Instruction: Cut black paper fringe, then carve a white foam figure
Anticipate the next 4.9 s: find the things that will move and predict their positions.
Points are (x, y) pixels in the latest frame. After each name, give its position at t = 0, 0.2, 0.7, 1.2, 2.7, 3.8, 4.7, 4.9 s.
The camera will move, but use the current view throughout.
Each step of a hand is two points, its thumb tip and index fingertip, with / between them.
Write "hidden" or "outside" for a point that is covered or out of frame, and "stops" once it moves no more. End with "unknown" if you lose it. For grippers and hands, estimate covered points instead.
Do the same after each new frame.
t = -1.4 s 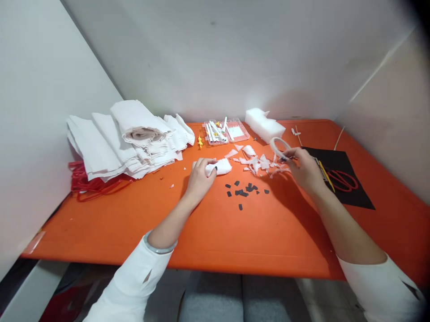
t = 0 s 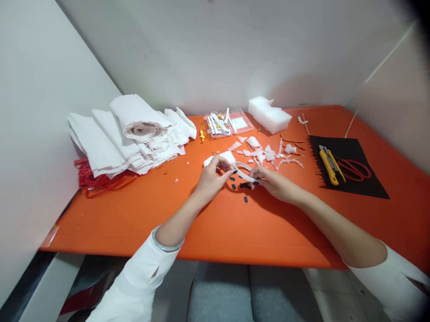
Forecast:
white tape roll: (245, 173) (246, 174) (247, 171) (246, 173) (248, 173) (248, 181) (257, 169) (257, 171)
left hand: (234, 170)/(231, 169) (236, 172)/(234, 171) (242, 178)/(245, 178) (244, 180)/(246, 179) (242, 180)/(242, 171) (247, 187)/(240, 192) (240, 185)/(246, 184) (241, 185)/(246, 182)

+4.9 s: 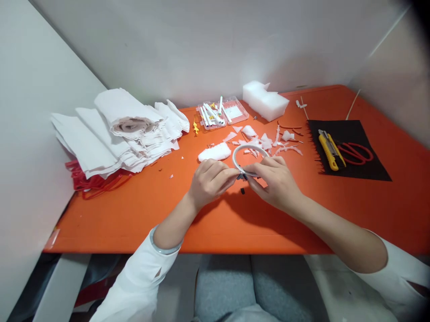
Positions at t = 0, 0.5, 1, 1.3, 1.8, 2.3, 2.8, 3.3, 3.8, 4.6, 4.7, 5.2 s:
white tape roll: (251, 161) (249, 167) (246, 171) (245, 171) (246, 171) (245, 171) (242, 167) (245, 173) (246, 170) (307, 137) stops
left hand: (235, 177)/(239, 174) (239, 175)/(237, 177) (238, 181)/(236, 184) (236, 180)/(235, 183) (236, 179)/(235, 182) (238, 177)/(234, 179) (233, 171)/(237, 161) (239, 175)/(236, 177) (238, 174)/(238, 176) (239, 173)/(242, 168) (238, 175)/(244, 170) (239, 179)/(247, 173)
right hand: (248, 176)/(245, 175) (248, 175)/(245, 177) (246, 178)/(249, 183) (247, 177)/(248, 181) (246, 176)/(249, 180) (245, 172)/(249, 179) (247, 172)/(240, 170) (245, 174)/(244, 181) (246, 178)/(239, 180) (276, 146)/(275, 139) (260, 159)/(256, 156) (250, 170)/(252, 173)

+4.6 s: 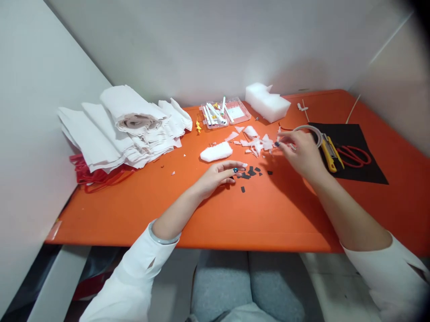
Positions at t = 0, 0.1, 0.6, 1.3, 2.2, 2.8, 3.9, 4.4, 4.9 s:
small black paper piece: hidden hidden hidden (230, 170) (230, 172) (229, 172) (242, 175) (242, 181) (244, 179)
small piece of white tape: (245, 165) (246, 166) (247, 168) (254, 162) (254, 160) (256, 157) (245, 177) (244, 182) (245, 179)
left hand: (240, 170)/(243, 166) (239, 173)/(245, 168) (240, 176)/(248, 171) (228, 171)/(228, 168) (229, 172)/(229, 171) (228, 172)/(227, 172) (236, 178)/(236, 182) (239, 184)/(236, 188) (239, 185)/(235, 189)
right hand: (276, 146)/(276, 139) (261, 158)/(257, 155) (251, 168)/(252, 171) (257, 162)/(259, 165) (257, 160)/(259, 164) (258, 157)/(260, 161) (247, 177)/(247, 181) stops

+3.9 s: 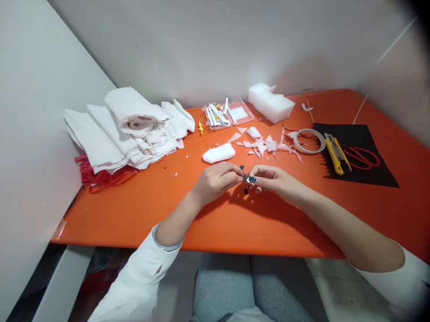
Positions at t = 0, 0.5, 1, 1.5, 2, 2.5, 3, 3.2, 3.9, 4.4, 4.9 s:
left hand: (240, 181)/(239, 185) (243, 187)/(239, 191) (243, 188)/(238, 192) (246, 182)/(247, 184) (245, 175)/(249, 178) (245, 179)/(246, 185) (243, 179)/(244, 185) (244, 179)/(243, 187) stops

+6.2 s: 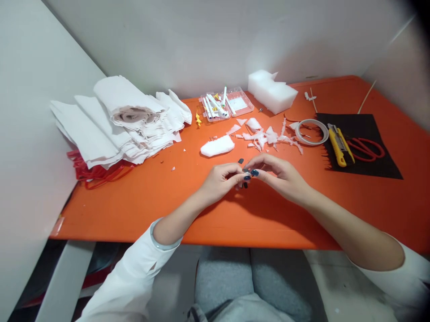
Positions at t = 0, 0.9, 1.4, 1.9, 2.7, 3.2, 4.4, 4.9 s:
left hand: (249, 175)/(244, 184) (249, 176)/(247, 182) (246, 175)/(243, 183) (250, 180)/(249, 182) (246, 175)/(244, 179) (243, 178)/(243, 181) (242, 182)/(243, 185) (244, 182)/(243, 185)
right hand: (253, 172)/(248, 170) (253, 171)/(254, 177) (248, 181)/(248, 185) (252, 173)/(252, 178) (254, 173)/(256, 173) (252, 178)/(248, 177) (252, 179)/(249, 182) (253, 180)/(250, 182)

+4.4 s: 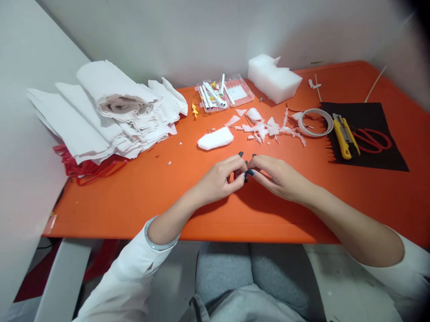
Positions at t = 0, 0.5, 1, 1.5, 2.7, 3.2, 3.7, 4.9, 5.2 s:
left hand: (242, 176)/(243, 180) (243, 176)/(243, 180) (244, 175)/(245, 179) (245, 176)/(245, 180) (248, 169)/(247, 174) (250, 172)/(247, 177) (249, 170)/(246, 175) (247, 166)/(245, 169) (246, 166)/(242, 171)
right hand: (253, 174)/(249, 176) (253, 174)/(250, 176) (255, 173)/(252, 177) (254, 174)/(253, 178) (263, 151)/(255, 148) (253, 167)/(250, 166) (253, 166)/(247, 166) (253, 166)/(246, 165) (251, 166)/(248, 162)

